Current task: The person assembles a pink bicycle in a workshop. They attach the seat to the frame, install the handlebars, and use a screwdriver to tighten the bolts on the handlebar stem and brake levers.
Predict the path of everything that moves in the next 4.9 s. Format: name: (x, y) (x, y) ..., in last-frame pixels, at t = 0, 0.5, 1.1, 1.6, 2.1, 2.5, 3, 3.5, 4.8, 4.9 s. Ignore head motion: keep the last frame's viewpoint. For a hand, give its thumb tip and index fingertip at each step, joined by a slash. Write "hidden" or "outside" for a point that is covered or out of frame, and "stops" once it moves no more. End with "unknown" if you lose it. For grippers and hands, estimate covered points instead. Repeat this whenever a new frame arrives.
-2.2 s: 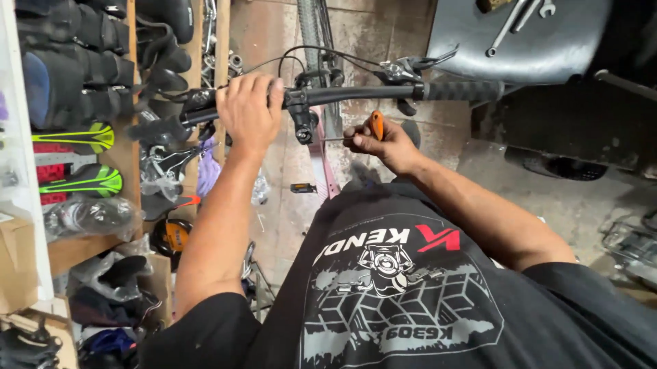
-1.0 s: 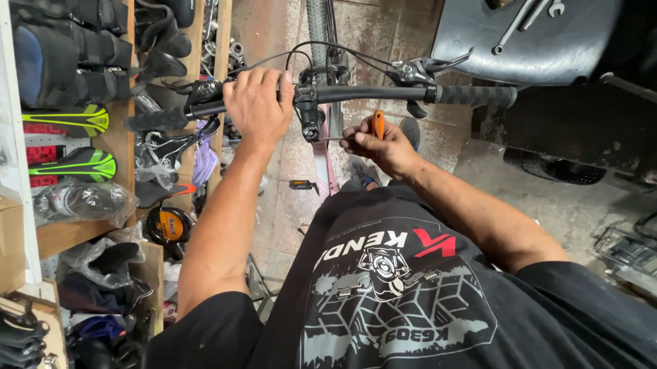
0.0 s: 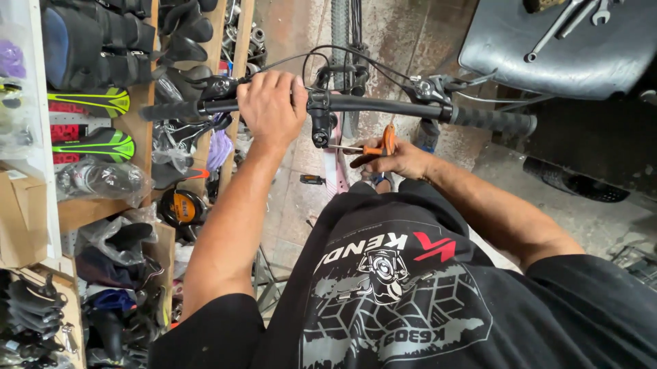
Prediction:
pink bicycle: (331, 156) (332, 152) (329, 149) (320, 154) (328, 150) (331, 150) (335, 148) (337, 141) (324, 146) (324, 146)
orange T-handle hex key: (377, 148) (375, 151) (386, 142) (359, 165) (298, 160) (311, 160) (296, 144) (326, 159) (162, 70) (170, 75)
left hand: (300, 80)/(294, 85) (302, 76)/(295, 82) (309, 73)/(304, 72) (374, 185)/(354, 159) (309, 166)/(297, 162) (323, 165)/(314, 147) (319, 139)/(321, 146) (341, 163)/(334, 167) (183, 63)/(171, 65) (184, 64)/(175, 70)
right hand: (363, 171)/(355, 155) (368, 169)/(363, 133) (376, 153)/(377, 149) (367, 194)/(366, 185) (452, 103)/(477, 71) (448, 97)/(469, 68) (447, 92)/(471, 60) (447, 90)/(469, 57) (446, 102)/(467, 72) (447, 102)/(466, 71)

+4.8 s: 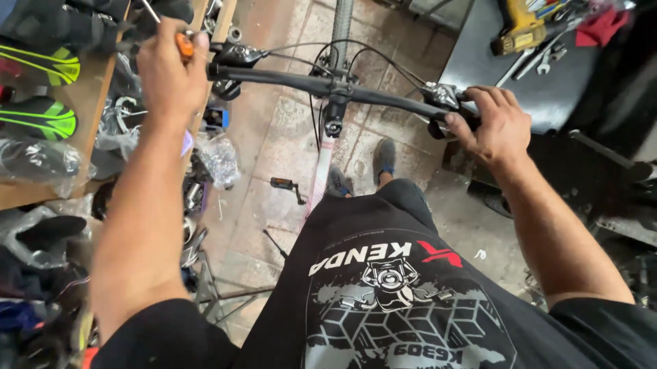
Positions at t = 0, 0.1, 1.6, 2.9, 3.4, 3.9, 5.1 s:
pink bicycle: (327, 147) (327, 147) (303, 149) (316, 128) (315, 126) stops
orange T-handle hex key: (178, 39) (183, 47) (90, 42) outside outside (194, 102) (273, 105)
left hand: (203, 37)/(189, 37) (201, 38)/(189, 43) (131, 18)/(134, 41) outside outside/(132, 3) (224, 98)/(232, 106) (292, 103)/(291, 109)
right hand: (450, 116)/(466, 94) (450, 117)/(465, 93) (438, 113)/(458, 86) (445, 85)/(467, 92) (444, 82)/(465, 90) (448, 88)/(471, 97) (451, 88)/(471, 98)

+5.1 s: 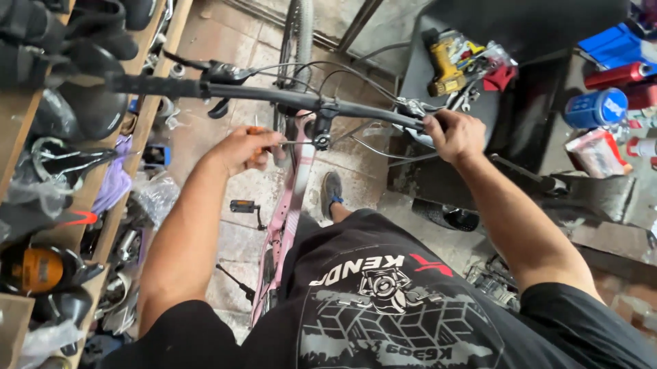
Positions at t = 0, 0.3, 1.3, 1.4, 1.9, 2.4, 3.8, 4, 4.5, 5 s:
pink bicycle: (305, 154) (298, 153) (302, 158) (302, 158) (300, 160) (308, 149) (307, 151) (300, 150) (271, 162) (274, 153)
orange T-handle hex key: (262, 136) (260, 128) (254, 130) (254, 126) (255, 140) (240, 133) hidden (215, 119) (212, 118) (208, 118)
left hand: (282, 134)/(279, 140) (274, 120)/(266, 127) (268, 116)/(255, 130) (273, 118)/(253, 125) (239, 112)/(248, 130) (252, 122)/(246, 144) (238, 123)/(225, 139) (225, 110)/(217, 118) (222, 107)/(213, 127) (211, 98)/(215, 121)
right hand: (424, 118)/(439, 126) (418, 118)/(434, 127) (419, 119)/(433, 129) (420, 120)/(434, 131) (418, 118)/(434, 129) (423, 112)/(435, 124) (419, 121)/(426, 120) (410, 120)/(422, 119) (379, 120)/(402, 122) (393, 111)/(416, 116)

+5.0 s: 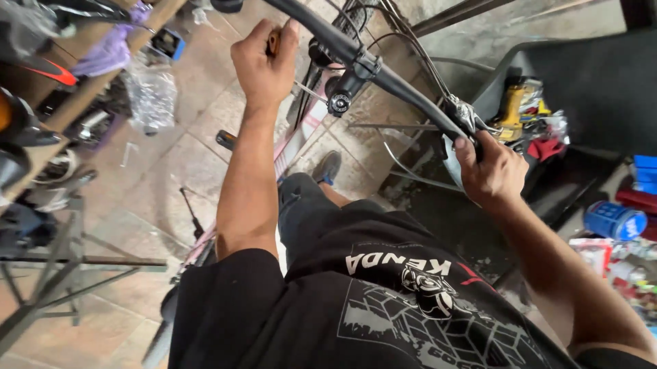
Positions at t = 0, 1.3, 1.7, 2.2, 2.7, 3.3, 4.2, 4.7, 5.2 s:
pink bicycle: (313, 118) (356, 138) (356, 138) (366, 146) (371, 146) (378, 146) (386, 158) (387, 152) (389, 149)
orange T-handle hex key: (275, 46) (378, 147) (465, 197) (450, 175) (441, 161) (428, 168) (447, 163) (442, 163) (435, 162)
left hand: (291, 25)/(279, 53) (402, 160)/(393, 153) (478, 155)/(475, 138) (457, 61)/(425, 50) (458, 65)/(423, 59) (447, 63)/(430, 68) (457, 69)/(434, 74) (462, 61)/(431, 65) (460, 58)/(429, 65)
right hand: (461, 140)/(479, 156) (483, 188)/(496, 159) (444, 199)/(446, 190) (438, 174)/(436, 165) (430, 163)/(427, 153) (418, 166)/(413, 154) (443, 142)/(430, 164) (440, 167)/(446, 138) (443, 156)/(423, 171)

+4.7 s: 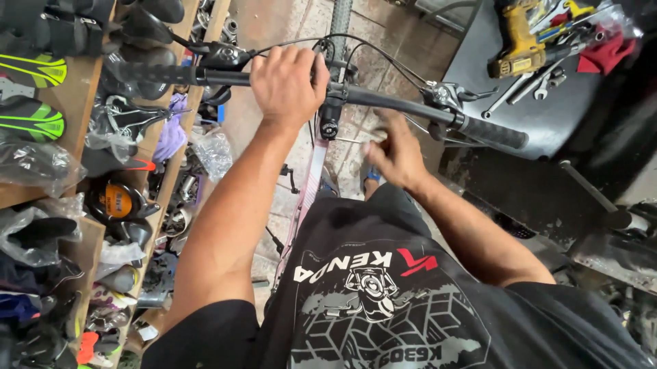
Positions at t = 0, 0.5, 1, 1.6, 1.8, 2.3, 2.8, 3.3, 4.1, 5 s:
pink bicycle: (320, 151) (319, 148) (325, 146) (325, 148) (324, 142) (312, 138) (302, 145) (303, 145) (349, 138) (315, 121)
orange T-handle hex key: (372, 144) (369, 144) (387, 146) (371, 146) (365, 146) (349, 146) (364, 147) (372, 136) (348, 175) (253, 127)
left hand: (321, 53)/(309, 65) (318, 51)/(306, 66) (329, 54)/(317, 66) (317, 60)/(308, 70) (303, 56)/(296, 68) (273, 49)/(269, 69) (286, 56)/(281, 67) (305, 47)/(296, 60) (362, 189)/(344, 145) (273, 128)/(267, 123)
right hand: (364, 150)/(373, 117) (368, 137)/(368, 155) (387, 119)/(389, 141) (363, 168)/(369, 133) (363, 161)/(354, 133) (340, 150)/(340, 127) (347, 136)/(345, 145) (364, 130)/(360, 143) (370, 196)/(359, 144) (356, 82)/(358, 49)

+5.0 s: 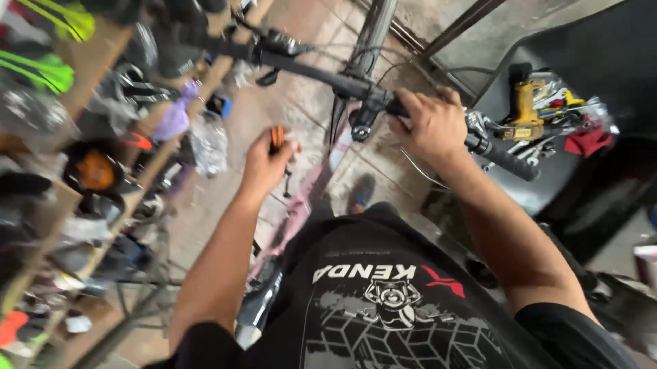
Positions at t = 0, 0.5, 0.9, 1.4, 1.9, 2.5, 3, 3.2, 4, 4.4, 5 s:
pink bicycle: (341, 147) (329, 143) (330, 142) (330, 143) (328, 139) (312, 135) (311, 132) (304, 133) (304, 139) (292, 152) (293, 179)
orange T-handle hex key: (278, 138) (292, 121) (293, 117) (309, 108) (301, 86) (280, 96) (270, 97) (267, 91) (271, 110) (264, 126) (228, 180)
left hand: (297, 144)/(292, 137) (304, 123)/(302, 120) (304, 121)/(301, 122) (319, 104)/(306, 100) (312, 81)/(302, 88) (283, 71)/(283, 85) (273, 71)/(279, 91) (272, 70)/(271, 84) (262, 85)/(270, 107) (253, 94)/(259, 116) (219, 166)/(216, 161)
right hand: (388, 122)/(398, 95) (382, 121)/(393, 98) (381, 121)/(392, 99) (381, 121)/(387, 95) (369, 118)/(379, 96) (353, 114)/(362, 90) (350, 115)/(361, 89) (347, 113)/(355, 88) (340, 131)/(347, 104) (332, 145)/(340, 110) (334, 161)/(344, 127)

